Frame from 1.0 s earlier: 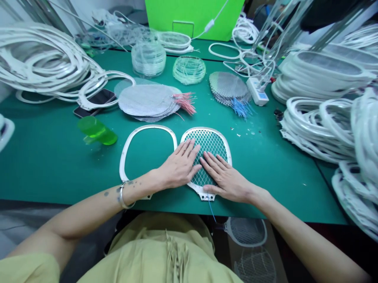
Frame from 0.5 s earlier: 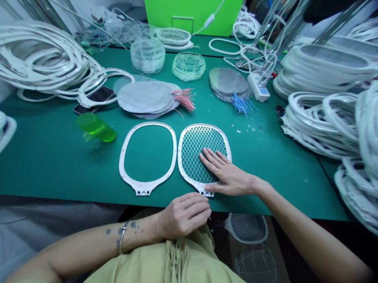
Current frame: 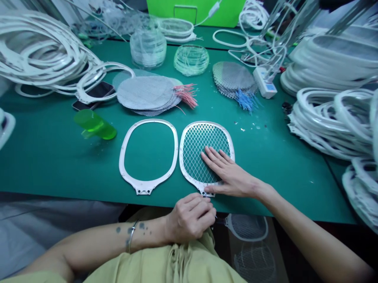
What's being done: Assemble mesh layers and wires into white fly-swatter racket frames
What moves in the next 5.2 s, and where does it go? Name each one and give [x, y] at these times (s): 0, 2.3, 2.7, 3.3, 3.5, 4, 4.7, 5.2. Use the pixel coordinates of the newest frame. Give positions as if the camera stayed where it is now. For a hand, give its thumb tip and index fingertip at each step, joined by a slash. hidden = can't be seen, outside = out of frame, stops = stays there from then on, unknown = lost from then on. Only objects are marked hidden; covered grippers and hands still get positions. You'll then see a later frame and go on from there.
translucent ribbed plastic spacer: hidden [204, 70] [212, 154] [212, 155] [212, 156] [209, 155] stops
left hand: [211, 212]/[216, 213] [195, 159]/[199, 144] [194, 120]/[195, 121] [202, 121]/[204, 123] stops
right hand: [205, 190]/[201, 153] [209, 87]/[214, 92] unknown

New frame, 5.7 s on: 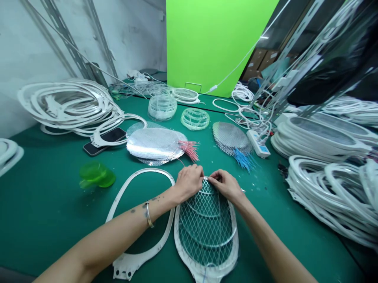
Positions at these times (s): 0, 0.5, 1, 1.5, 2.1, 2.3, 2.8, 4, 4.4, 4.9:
translucent ribbed plastic spacer: [207, 221] [207, 220] [207, 218] [206, 219] [207, 218] [206, 217] [206, 215] [271, 256] stops
left hand: [202, 177]/[201, 177] [208, 178]/[201, 174] [193, 264]/[197, 273] [188, 267]/[200, 269] [191, 271]/[198, 270] [189, 273]/[199, 270] [186, 281]/[205, 276] [205, 237]/[210, 199] [178, 216]/[184, 190] [177, 211]/[184, 201]
right hand: [209, 177]/[211, 179] [211, 176]/[215, 175] outside outside outside outside [209, 265]/[219, 271] [245, 159]/[247, 161] [240, 148]/[244, 148] [243, 133]/[244, 134]

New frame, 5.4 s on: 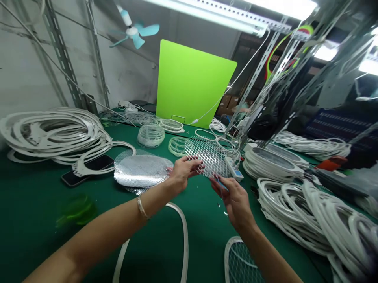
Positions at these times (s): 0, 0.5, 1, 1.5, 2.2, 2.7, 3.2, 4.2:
diamond mesh with blue wire: [208, 157] [190, 240] [178, 250] [162, 247] [160, 243] stops
left hand: [202, 160]/[198, 159] outside/[140, 254] outside/[120, 257] [115, 274]/[120, 252] [154, 261]/[159, 230] [147, 266]/[153, 233] outside outside
right hand: [228, 175]/[225, 182] [194, 268]/[202, 246] outside/[190, 260] [160, 278]/[172, 260] outside outside/[147, 249] outside/[147, 250] outside/[149, 249]

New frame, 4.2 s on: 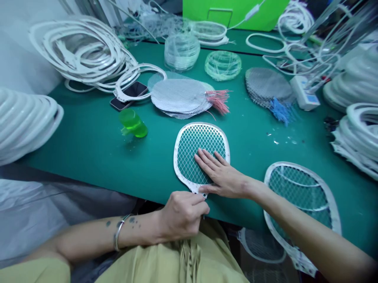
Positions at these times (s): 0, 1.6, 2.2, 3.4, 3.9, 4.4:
translucent ribbed plastic spacer: hidden [180, 26] [203, 155] stops
left hand: [203, 209]/[205, 215] [194, 160]/[199, 150] [190, 119]/[191, 119] [202, 119]/[199, 121] stops
right hand: [199, 190]/[195, 156] [192, 48]/[200, 56] [214, 181]/[215, 188] [212, 177]/[213, 184] unknown

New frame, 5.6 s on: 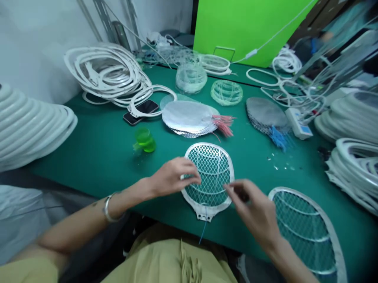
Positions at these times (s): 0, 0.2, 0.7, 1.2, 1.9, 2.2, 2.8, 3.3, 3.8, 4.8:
translucent ribbed plastic spacer: [209, 175] [207, 177] [208, 178] [208, 177] [208, 174] [221, 187] stops
fine silver mesh with red wire: hidden hidden hidden hidden hidden hidden [191, 117] [190, 116] [236, 153] [220, 188]
left hand: [201, 181]/[200, 178] [189, 201]/[194, 205] [185, 197]/[196, 205] [190, 202]/[196, 205] [188, 218]/[200, 209] [189, 186]/[196, 168] [194, 113]/[190, 108] [194, 113]/[189, 99] [214, 149]/[233, 141] [201, 196]/[216, 190]
right hand: [224, 187]/[226, 188] [213, 232]/[205, 224] [211, 229]/[202, 222] [211, 229]/[202, 223] [207, 208]/[215, 209] [208, 206]/[217, 184] [218, 135]/[218, 134] [206, 98]/[209, 106] [237, 151]/[232, 143] [224, 203]/[215, 197]

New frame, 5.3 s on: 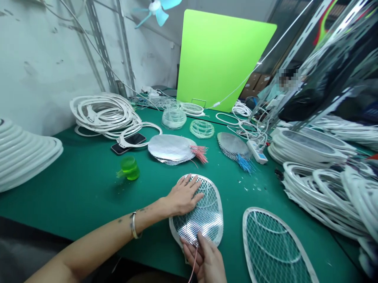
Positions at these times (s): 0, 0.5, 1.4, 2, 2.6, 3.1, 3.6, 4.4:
left hand: [204, 196]/[203, 182] [208, 198]/[204, 182] [210, 209]/[204, 184] [198, 204]/[201, 185] [180, 273]/[193, 252] outside/[191, 276] [183, 270]/[182, 273] [191, 282]/[187, 282]
right hand: [196, 226]/[196, 228] [196, 226]/[196, 228] [212, 257]/[208, 260] [189, 248]/[198, 197] [191, 251]/[189, 200] [190, 252]/[188, 200] [191, 256]/[188, 200] [190, 255]/[188, 200]

